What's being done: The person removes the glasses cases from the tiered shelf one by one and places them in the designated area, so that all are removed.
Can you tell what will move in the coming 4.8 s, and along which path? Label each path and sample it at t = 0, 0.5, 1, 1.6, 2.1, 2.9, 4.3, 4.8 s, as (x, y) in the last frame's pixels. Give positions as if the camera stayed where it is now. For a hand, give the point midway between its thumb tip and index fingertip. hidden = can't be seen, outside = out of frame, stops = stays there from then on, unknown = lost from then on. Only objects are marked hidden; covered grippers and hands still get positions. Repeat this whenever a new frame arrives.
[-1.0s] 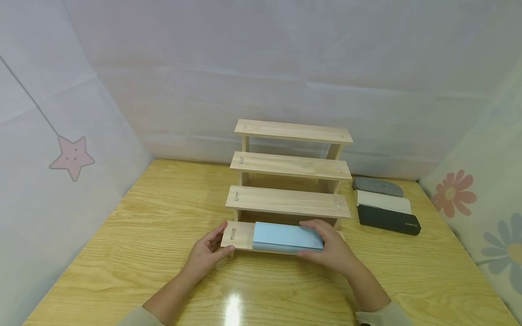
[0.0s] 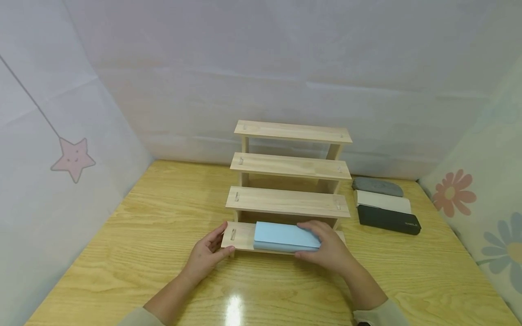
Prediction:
light blue glasses case: (289, 237) (291, 232) (299, 222) (319, 211) (343, 205) (380, 207) (397, 229) (393, 237)
right hand: (289, 240) (294, 235) (302, 226) (322, 215) (343, 210) (383, 211) (399, 234) (395, 242)

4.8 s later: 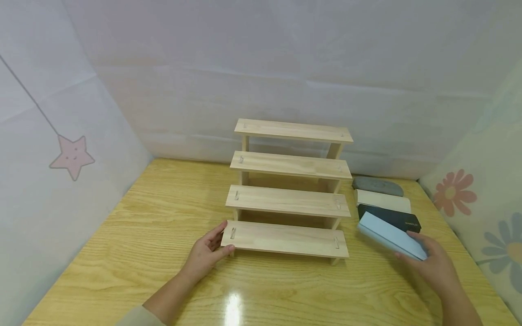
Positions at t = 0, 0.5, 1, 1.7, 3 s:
light blue glasses case: (393, 236) (389, 242) (388, 245) (388, 246) (395, 238)
right hand: (395, 242) (391, 247) (390, 249) (389, 251) (412, 240)

